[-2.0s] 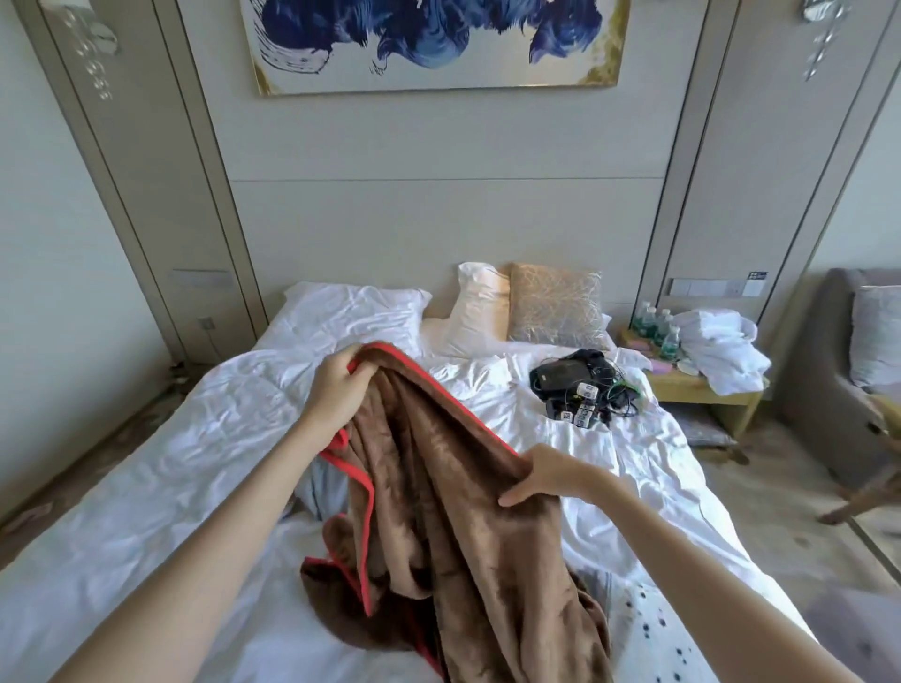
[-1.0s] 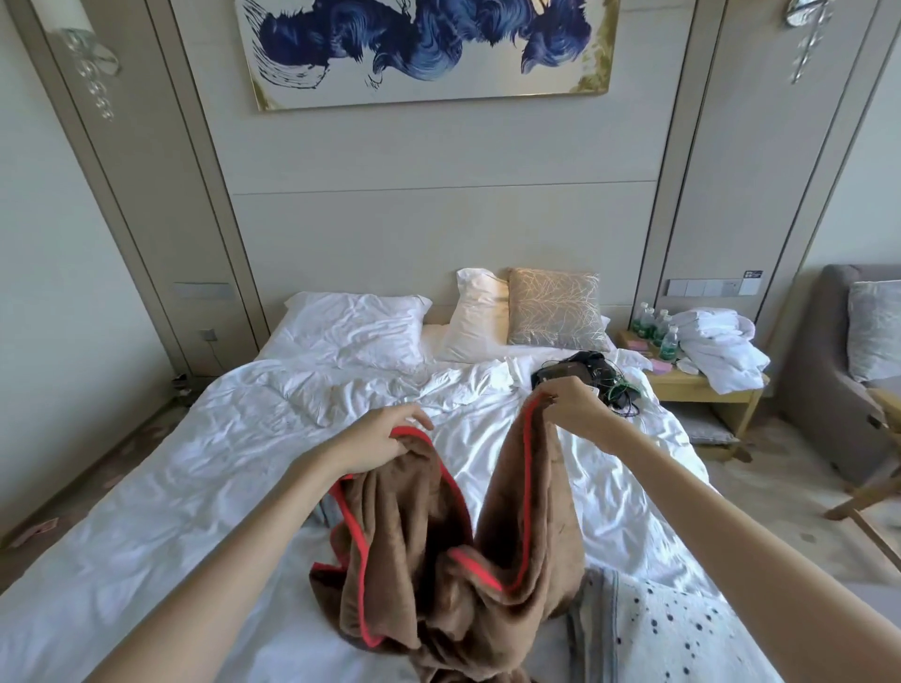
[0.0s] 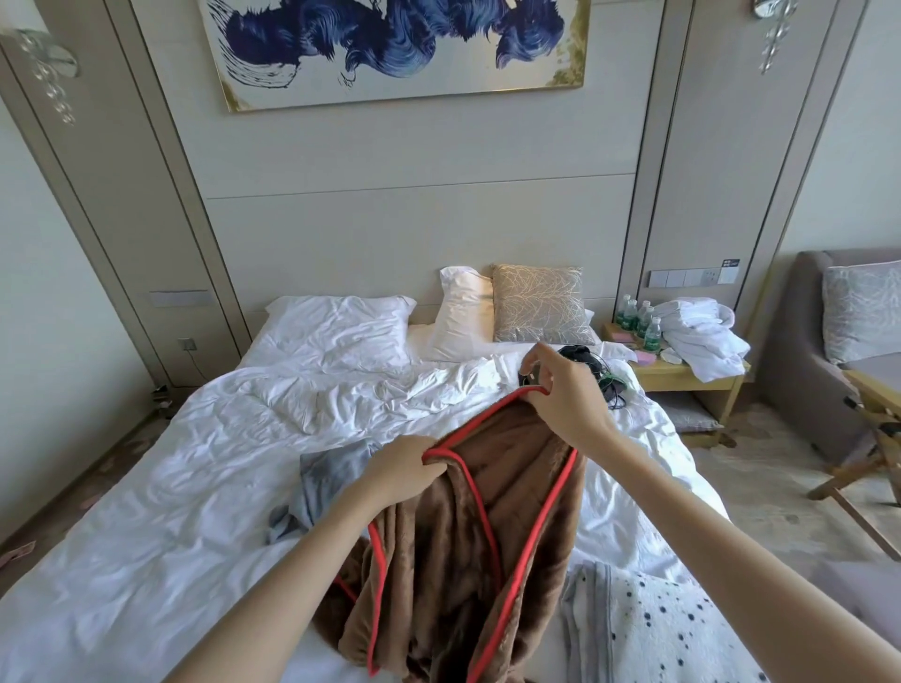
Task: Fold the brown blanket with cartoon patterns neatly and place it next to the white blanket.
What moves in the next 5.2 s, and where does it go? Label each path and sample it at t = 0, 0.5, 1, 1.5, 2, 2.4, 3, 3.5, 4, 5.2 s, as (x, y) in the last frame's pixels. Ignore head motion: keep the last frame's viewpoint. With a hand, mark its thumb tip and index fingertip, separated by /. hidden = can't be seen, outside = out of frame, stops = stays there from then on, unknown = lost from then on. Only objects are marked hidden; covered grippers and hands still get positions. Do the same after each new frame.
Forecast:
brown blanket with red trim: (458, 546) (471, 486) (454, 496) (472, 474) (461, 523) (449, 534) (460, 533) (460, 539) (439, 515) (444, 518)
left hand: (443, 462)/(437, 473) (378, 363)/(366, 368) (462, 328)/(466, 308) (376, 375)/(370, 380) (464, 380)/(462, 370) (456, 393)/(452, 378) (455, 391)/(462, 382) (461, 392)/(460, 394) (409, 340)/(404, 341) (330, 362)/(327, 370)
right hand: (535, 397)/(529, 376) (585, 339)/(584, 337) (497, 336)/(500, 350) (610, 309)/(598, 320) (489, 403)/(487, 365) (469, 405)/(472, 398) (498, 379)/(487, 378) (482, 393)/(486, 379) (462, 454)/(478, 459) (526, 440)/(527, 424)

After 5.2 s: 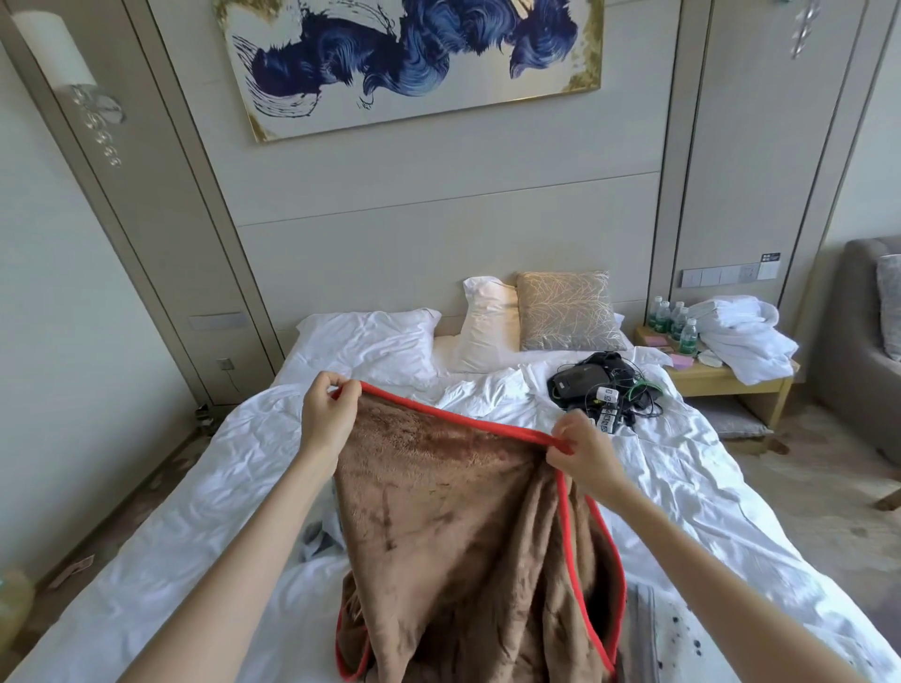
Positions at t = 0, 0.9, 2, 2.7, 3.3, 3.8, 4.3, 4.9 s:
brown blanket with red trim: (472, 542) (483, 562) (454, 549) (451, 555) (471, 555) (479, 562) (457, 558) (449, 636)
left hand: (353, 385)/(350, 394) (477, 421)/(477, 423) (399, 378)/(405, 387) (386, 374)/(390, 384) (393, 465)/(385, 445) (471, 430)/(461, 440) (389, 423)/(374, 443) (372, 475)/(354, 499)
right hand: (554, 459)/(554, 442) (498, 429)/(497, 408) (544, 496)/(550, 486) (511, 546)/(518, 545) (548, 410)/(546, 416) (510, 429)/(510, 430) (615, 463)/(587, 462) (598, 578)/(618, 570)

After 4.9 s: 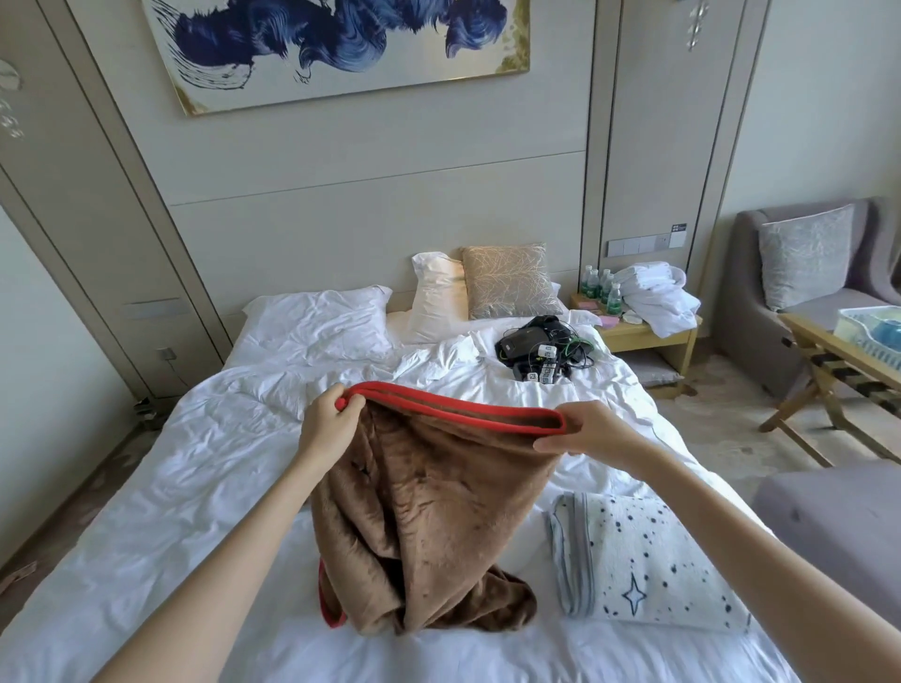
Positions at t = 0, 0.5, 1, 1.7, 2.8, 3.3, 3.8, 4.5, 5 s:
brown blanket with red trim: (429, 504) (480, 619) hidden outside outside outside outside outside outside
left hand: (356, 398)/(343, 417) (315, 304)/(316, 316) unknown
right hand: (536, 446)/(550, 443) (759, 313)/(687, 347) unknown

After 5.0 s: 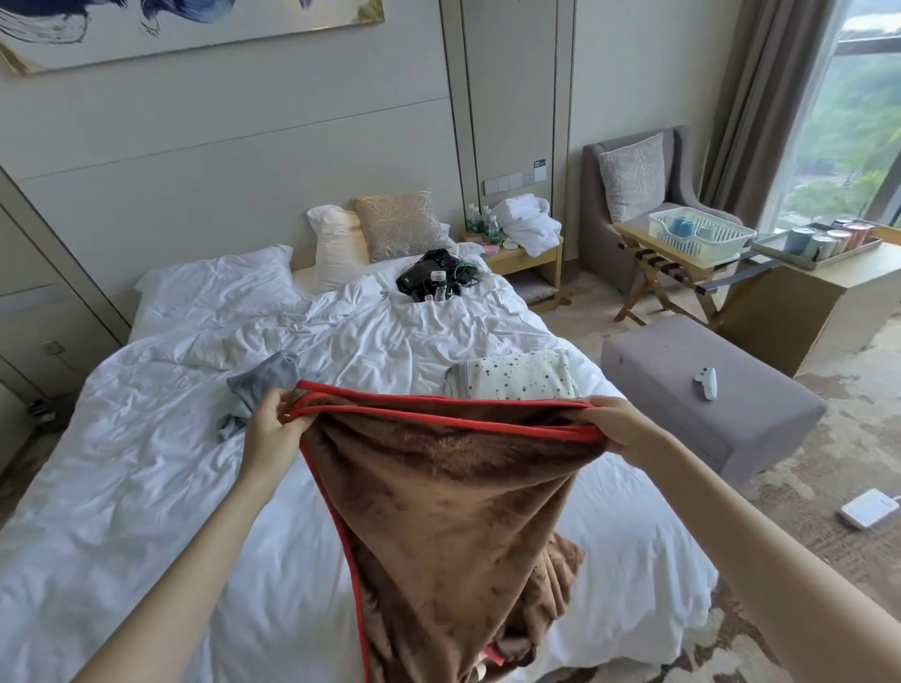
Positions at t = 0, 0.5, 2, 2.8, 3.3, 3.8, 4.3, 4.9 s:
brown blanket with red trim: (448, 524) (424, 648) outside (316, 561) (353, 451) (360, 456) (362, 429) (375, 436)
left hand: (314, 411)/(308, 401) (255, 540)/(261, 513) outside (133, 435)/(156, 408) (257, 374)/(265, 367) (332, 386)/(345, 394) (372, 370)/(371, 367) (371, 369)/(372, 368)
right hand: (564, 420)/(566, 422) (612, 530)/(597, 522) (451, 520)/(463, 518) (444, 354)/(441, 358) (438, 337)/(437, 328) (418, 360)/(426, 355) (380, 368)/(390, 361) (405, 403)/(397, 402)

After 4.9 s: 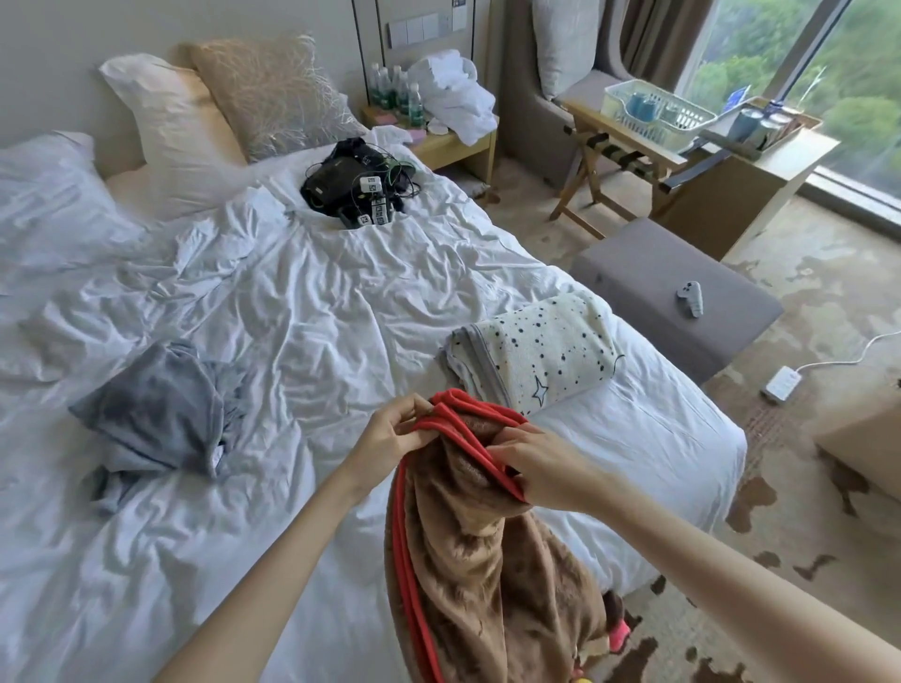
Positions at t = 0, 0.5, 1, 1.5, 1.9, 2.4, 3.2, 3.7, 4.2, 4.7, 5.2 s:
brown blanket with red trim: (493, 556) (501, 577) (537, 608) outside outside hidden hidden outside (379, 396) (383, 387) (423, 437)
left hand: (438, 429)/(438, 426) (425, 446)/(428, 443) (437, 470)/(442, 462) (440, 557)/(430, 526) outside unknown
right hand: (504, 470)/(484, 467) (519, 484)/(535, 486) (588, 500)/(600, 465) (649, 557)/(653, 537) outside unknown

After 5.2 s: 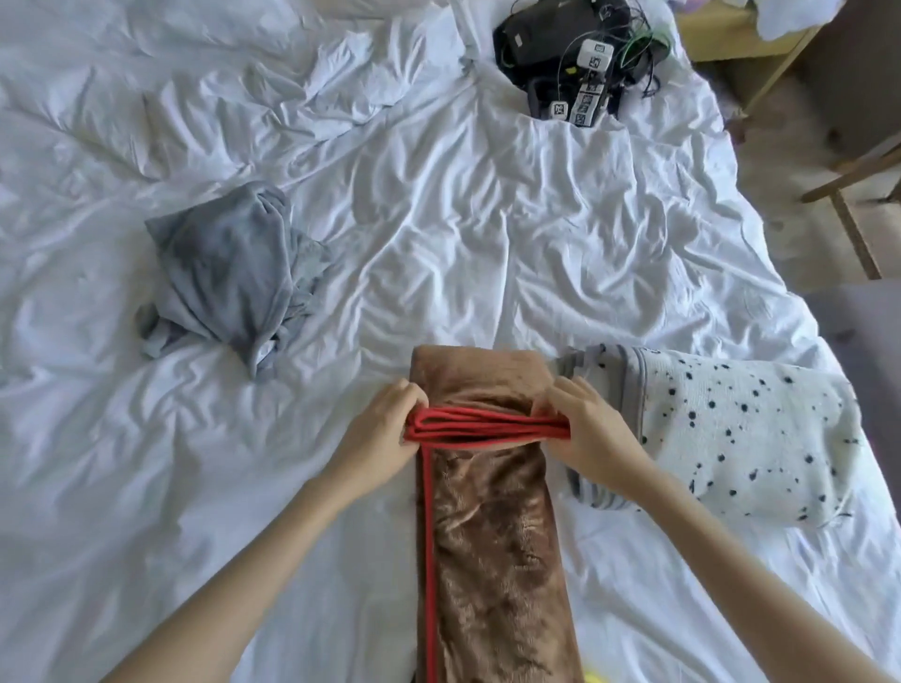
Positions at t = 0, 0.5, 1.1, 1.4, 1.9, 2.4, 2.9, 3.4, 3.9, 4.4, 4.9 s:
brown blanket with red trim: (493, 514) (501, 605) (494, 586) (482, 571) (473, 588) (480, 591) outside outside (472, 590) (466, 542) (442, 528)
left hand: (417, 435)/(420, 419) (401, 572)/(437, 569) (464, 486)/(444, 462) (442, 454)/(420, 426) (421, 605)/(404, 591) outside outside outside (448, 654)/(424, 648) (438, 616)/(464, 590) (406, 547)/(419, 531)
right hand: (552, 439)/(539, 423) (557, 594)/(544, 587) (511, 499)/(520, 471) (500, 457)/(510, 433) (549, 638)/(563, 624) outside outside outside outside/(565, 631) (534, 673)/(509, 618) (507, 597)/(496, 548)

